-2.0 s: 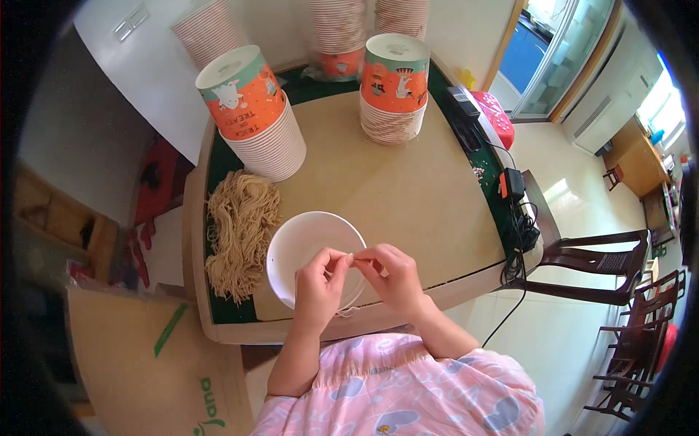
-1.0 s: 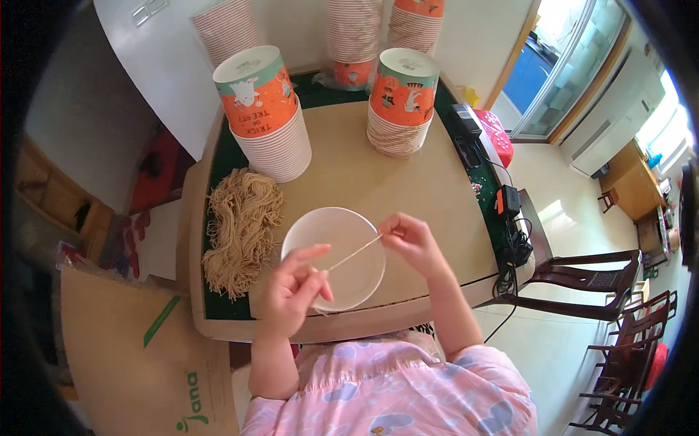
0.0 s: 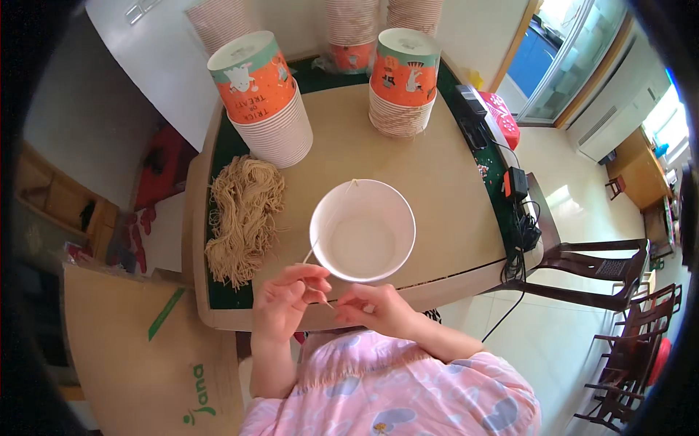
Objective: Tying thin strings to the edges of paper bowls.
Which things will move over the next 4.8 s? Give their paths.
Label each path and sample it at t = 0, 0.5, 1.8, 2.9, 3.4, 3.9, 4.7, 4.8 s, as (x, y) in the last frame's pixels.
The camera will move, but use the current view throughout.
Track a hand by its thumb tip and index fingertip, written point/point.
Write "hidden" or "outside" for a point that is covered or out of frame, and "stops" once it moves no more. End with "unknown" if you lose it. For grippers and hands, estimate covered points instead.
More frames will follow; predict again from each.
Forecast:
orange and green paper bowl with white inside: (363, 231) (365, 213) (365, 213) (365, 213) (365, 213) (363, 210) (347, 217) (345, 219)
thin beige string: (310, 254) (338, 240) (330, 235) (330, 234) (330, 233) (329, 221) (317, 229) (315, 231)
left hand: (294, 288)/(314, 267) (325, 281)/(343, 270) (369, 284)/(371, 280) (369, 282)/(354, 288) (373, 283)/(373, 278) (368, 248)/(379, 239) (380, 249)/(383, 248) (378, 250)/(378, 247)
right hand: (343, 314)/(341, 306) (338, 309)/(332, 298) (369, 296)/(371, 257) (371, 284)/(372, 283) (375, 283)/(373, 284) (389, 262)/(390, 265) (384, 252)/(384, 253) (383, 253)/(382, 252)

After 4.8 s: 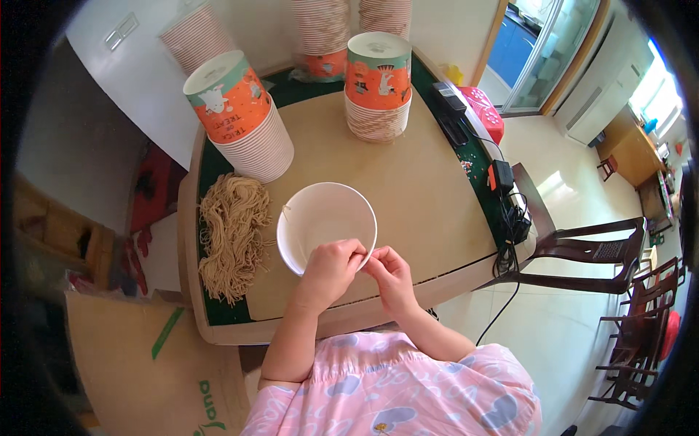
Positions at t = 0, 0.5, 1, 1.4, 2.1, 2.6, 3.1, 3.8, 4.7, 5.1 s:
orange and green paper bowl with white inside: (327, 228) (326, 230) (322, 246) (325, 246) (326, 244) (311, 254) (310, 260) (308, 263) stops
thin beige string: (299, 242) (301, 243) (310, 258) (303, 255) (301, 252) (279, 276) (289, 273) (289, 277) (286, 277) (321, 276)
left hand: (361, 256)/(362, 253) (355, 255)/(353, 252) (365, 259)/(360, 234) (354, 244)/(360, 248) (364, 241)/(354, 259) (361, 252)/(361, 256) (355, 276)/(353, 272) (350, 274)/(349, 269) (349, 272)/(345, 270) (334, 272)/(331, 270)
right hand: (368, 259)/(367, 258) (366, 269)/(369, 249) (368, 253)/(370, 234) (366, 255)/(365, 245) (361, 267)/(360, 262) (366, 262)/(367, 256) (362, 262)/(362, 261) (362, 269)/(358, 263) (359, 269)/(358, 265) (356, 275)/(350, 262)

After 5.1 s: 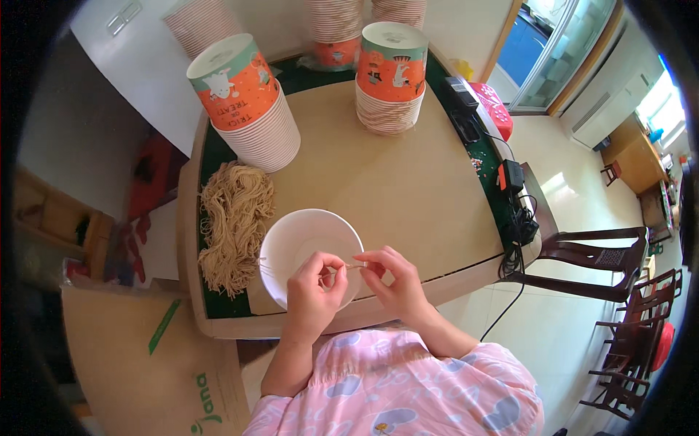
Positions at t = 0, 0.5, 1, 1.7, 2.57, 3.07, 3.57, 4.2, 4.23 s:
thin beige string: (328, 272) (293, 274) (292, 272) (332, 269) (331, 272) (335, 269) stops
left hand: (341, 269)/(338, 267) (352, 271)/(351, 261) (351, 270)/(351, 262) (342, 271)/(340, 255) (344, 270)/(342, 264) stops

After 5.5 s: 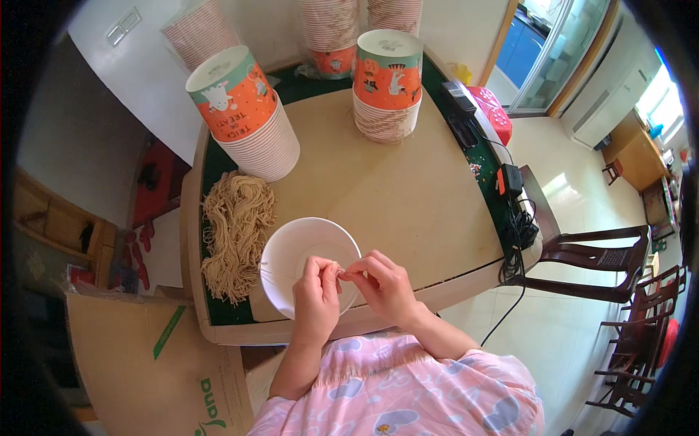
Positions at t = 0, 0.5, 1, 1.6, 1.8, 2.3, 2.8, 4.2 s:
orange and green paper bowl with white inside: (310, 267) (316, 265) (314, 263) (324, 260) (330, 261) (345, 265) (431, 2) (389, 63)
thin beige string: (340, 274) (348, 270) (359, 270) (355, 249) (315, 213) (312, 220) hidden hidden
left hand: (334, 264)/(332, 269) (340, 274)/(341, 272) (346, 270)/(351, 279) (350, 265)/(349, 251) (282, 223)/(283, 218) (305, 230)/(299, 229) (289, 213)/(284, 203) (286, 206)/(283, 198)
right hand: (351, 274)/(353, 272) (360, 270)/(361, 265) (372, 274)/(374, 268) (374, 248)/(374, 241) (359, 211)/(358, 210) (363, 230)/(357, 227) (463, 9)/(466, 3) (374, 88)/(372, 84)

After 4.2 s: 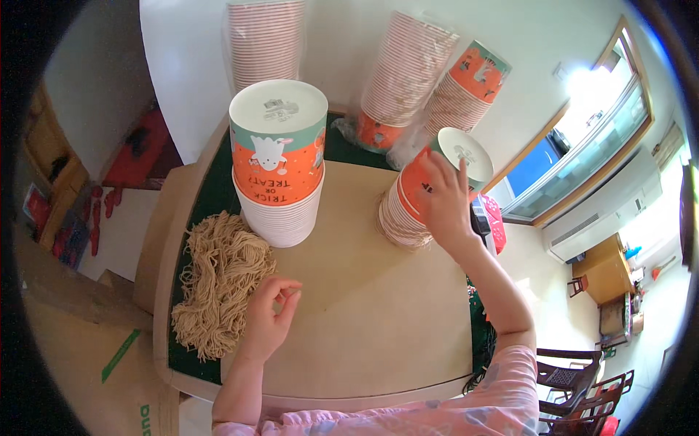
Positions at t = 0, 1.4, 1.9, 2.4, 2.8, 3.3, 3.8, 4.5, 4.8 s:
orange and green paper bowl with white inside: (278, 142) (281, 143) (281, 142) (281, 141) (279, 135) (295, 160) (342, 308) (344, 327) (344, 327)
thin beige string: hidden hidden hidden hidden hidden hidden hidden (247, 301) (291, 361)
left hand: (297, 296)/(297, 288) (234, 177)/(232, 188) (232, 180)/(230, 190) (231, 177)/(232, 182) (226, 166)/(230, 169) (207, 142)/(218, 139) (227, 313)/(227, 308) (254, 306)/(249, 304) (298, 386)/(295, 382)
right hand: (424, 201)/(423, 195) (326, 177)/(325, 183) (326, 178)/(325, 182) (327, 173)/(330, 180) (327, 160)/(324, 165) (370, 126)/(359, 126) (392, 343)/(381, 340) (393, 383)/(388, 383) (320, 390)/(313, 386)

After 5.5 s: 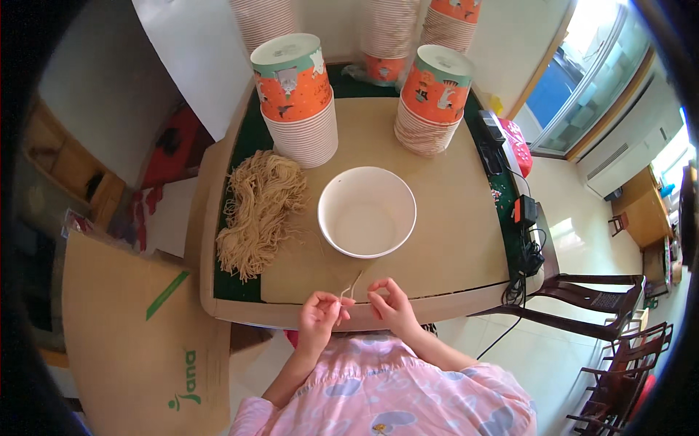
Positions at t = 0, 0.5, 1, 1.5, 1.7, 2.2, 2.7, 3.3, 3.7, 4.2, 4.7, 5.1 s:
orange and green paper bowl with white inside: (367, 213) (367, 213) (367, 213) (367, 213) (367, 213) (367, 213) (367, 213) (366, 213) (351, 201) (354, 199) (374, 179) (375, 183)
thin beige string: (352, 288) (359, 288) (358, 293) (365, 289) (354, 294) (358, 291) (352, 283) (372, 292) (365, 281) (369, 280) (370, 277) (374, 277)
left hand: (339, 304)/(338, 301) (349, 309)/(350, 306) (348, 307)/(351, 305) (354, 308)/(355, 306) (358, 315)/(359, 313) (355, 311)/(356, 307) (354, 309)/(354, 307) (373, 259)/(376, 241) (358, 238)/(360, 231) (380, 236)/(380, 228) (403, 211)/(401, 205) (393, 221)/(400, 212)
right hand: (369, 294)/(367, 298) (374, 285)/(368, 290) (369, 284)/(363, 290) (376, 285)/(370, 295) (360, 299)/(359, 311) (376, 287)/(372, 292) (357, 286)/(362, 282) (389, 273)/(389, 268) (381, 247)/(384, 245) (384, 244)/(386, 242) (403, 229)/(409, 227) (401, 229)/(404, 227)

